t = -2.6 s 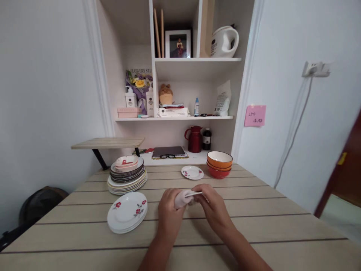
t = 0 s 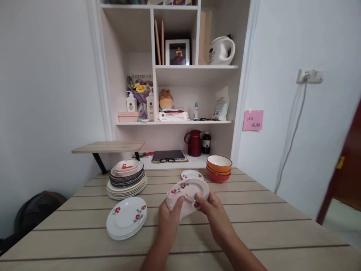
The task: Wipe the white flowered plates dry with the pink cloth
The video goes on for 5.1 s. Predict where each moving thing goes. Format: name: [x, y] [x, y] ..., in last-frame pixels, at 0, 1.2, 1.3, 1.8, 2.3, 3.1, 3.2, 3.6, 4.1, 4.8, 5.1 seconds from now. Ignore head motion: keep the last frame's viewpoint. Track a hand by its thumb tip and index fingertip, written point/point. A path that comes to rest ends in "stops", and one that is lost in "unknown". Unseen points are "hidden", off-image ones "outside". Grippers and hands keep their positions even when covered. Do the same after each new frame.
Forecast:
pink cloth: [182, 206] [183, 207] [182, 205] [182, 203] [183, 205] [184, 211] [186, 209] [184, 207] [190, 208] stops
white flowered plate: [190, 193] [192, 192] [192, 192] [195, 198] [192, 195] [191, 205] [195, 203] [197, 191] [196, 183] [198, 179] [198, 180]
left hand: [183, 197]/[182, 196] [186, 199]/[187, 198] [186, 200]/[185, 196] [187, 204]/[187, 197] [188, 198]/[186, 197] [186, 199]/[186, 202] [185, 197]/[186, 203] [186, 197]/[186, 202] [192, 207]/[192, 210] stops
right hand: [197, 193]/[194, 186] [198, 193]/[194, 191] [199, 193]/[200, 185] [203, 194]/[201, 191] [203, 192]/[201, 190] [197, 197]/[196, 197] [200, 195]/[199, 196] [203, 188]/[203, 187] [199, 180]/[199, 181] [203, 179]/[205, 184] [204, 182]/[208, 182]

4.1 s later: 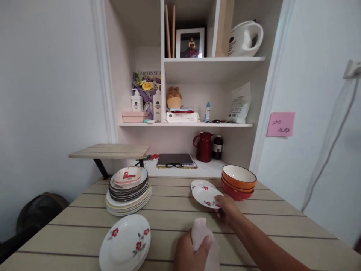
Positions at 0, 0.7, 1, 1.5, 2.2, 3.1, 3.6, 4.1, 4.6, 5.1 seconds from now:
pink cloth: [204, 237] [203, 237] [203, 237] [204, 235] [204, 236] [203, 236] [212, 259] [207, 253] [203, 246] [198, 240]
white flowered plate: [208, 196] [210, 192] [211, 193] [209, 193] hidden [203, 189] stops
white flowered plate: [125, 242] [125, 242] [125, 242] [125, 242] [125, 242] [125, 242] [125, 242] [125, 247] [144, 230] [200, 203]
right hand: [212, 194]/[212, 195] [217, 194]/[219, 200] [218, 198]/[223, 197] [215, 196]/[218, 195] unknown

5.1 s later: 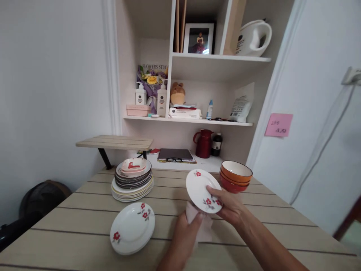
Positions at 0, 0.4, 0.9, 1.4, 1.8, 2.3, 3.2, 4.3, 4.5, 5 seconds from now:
pink cloth: [200, 224] [188, 208] [197, 219] [200, 227] [196, 229] [195, 223] [197, 220] [195, 219] [195, 214] [195, 215]
white flowered plate: [204, 191] [223, 196] [221, 201] [213, 213] [211, 218] [207, 215] [211, 224] [208, 207] [210, 205] [212, 214]
left hand: [204, 213]/[202, 212] [186, 201]/[189, 198] [198, 210]/[190, 197] [192, 206]/[185, 194] [193, 208]/[191, 209] [193, 205]/[192, 206] [199, 209]/[193, 207] [194, 206]/[192, 207] [196, 210]/[192, 206] [199, 214]/[198, 208]
right hand: [205, 188]/[202, 184] [223, 193]/[222, 189] [226, 195]/[218, 188] [216, 208]/[206, 197] [213, 206]/[205, 202] [212, 203]/[201, 201] [209, 210]/[208, 213] [215, 201]/[210, 195] [212, 207]/[212, 190] [213, 211]/[208, 210]

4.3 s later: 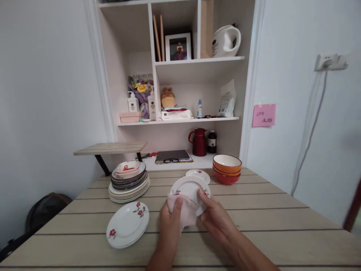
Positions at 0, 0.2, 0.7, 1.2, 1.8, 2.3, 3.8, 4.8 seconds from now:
white flowered plate: [191, 196] [192, 194] [193, 201] [192, 204] [191, 198] [191, 195] [190, 200] [194, 203]
left hand: [181, 197]/[182, 200] [183, 200]/[181, 198] [186, 205]/[186, 199] [185, 202]/[181, 195] [181, 197]/[179, 194] [183, 200]/[182, 200] [180, 196]/[180, 200] [185, 202]/[183, 197]
right hand: [199, 190]/[196, 186] [196, 196]/[197, 182] [197, 200]/[192, 199] [195, 196]/[196, 201] [203, 191]/[202, 193] [200, 191]/[201, 185] [204, 189]/[202, 192] [198, 197]/[198, 201]

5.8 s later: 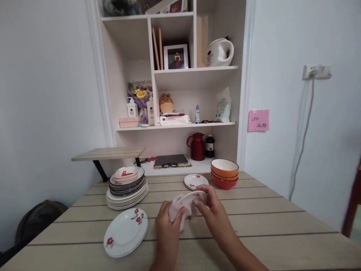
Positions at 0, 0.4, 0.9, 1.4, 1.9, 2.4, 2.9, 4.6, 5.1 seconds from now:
white flowered plate: [191, 202] [191, 205] [190, 206] [189, 201] [191, 203] [190, 205] [190, 205] [191, 206] [190, 211]
left hand: [182, 207]/[180, 205] [187, 211]/[185, 208] [182, 204]/[179, 198] [180, 204]/[178, 205] [186, 210]/[183, 205] [182, 204]/[180, 200] [186, 210]/[184, 209] [189, 211]/[185, 207] [180, 206]/[168, 193]
right hand: [197, 199]/[196, 188] [195, 205]/[191, 207] [197, 199]/[197, 203] [197, 198]/[195, 193] [195, 202]/[192, 204] [201, 195]/[200, 196] [197, 203]/[191, 201] [194, 205]/[190, 207] [192, 204]/[192, 211]

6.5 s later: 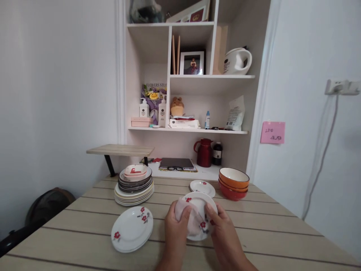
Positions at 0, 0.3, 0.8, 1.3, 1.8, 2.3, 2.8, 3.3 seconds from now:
white flowered plate: [198, 215] [196, 214] [199, 208] [201, 221] [201, 217] [200, 213] stops
left hand: [189, 206]/[186, 204] [187, 205]/[184, 204] [193, 213]/[192, 208] [193, 211]/[189, 205] [193, 207]/[188, 206] [191, 206]/[188, 207] [189, 206]/[187, 208] [194, 215]/[193, 210]
right hand: [206, 204]/[204, 201] [206, 203]/[202, 199] [205, 208]/[200, 206] [206, 205]/[205, 213] [211, 202]/[208, 209] [214, 200]/[210, 203] [213, 199]/[209, 201] [205, 210]/[198, 209]

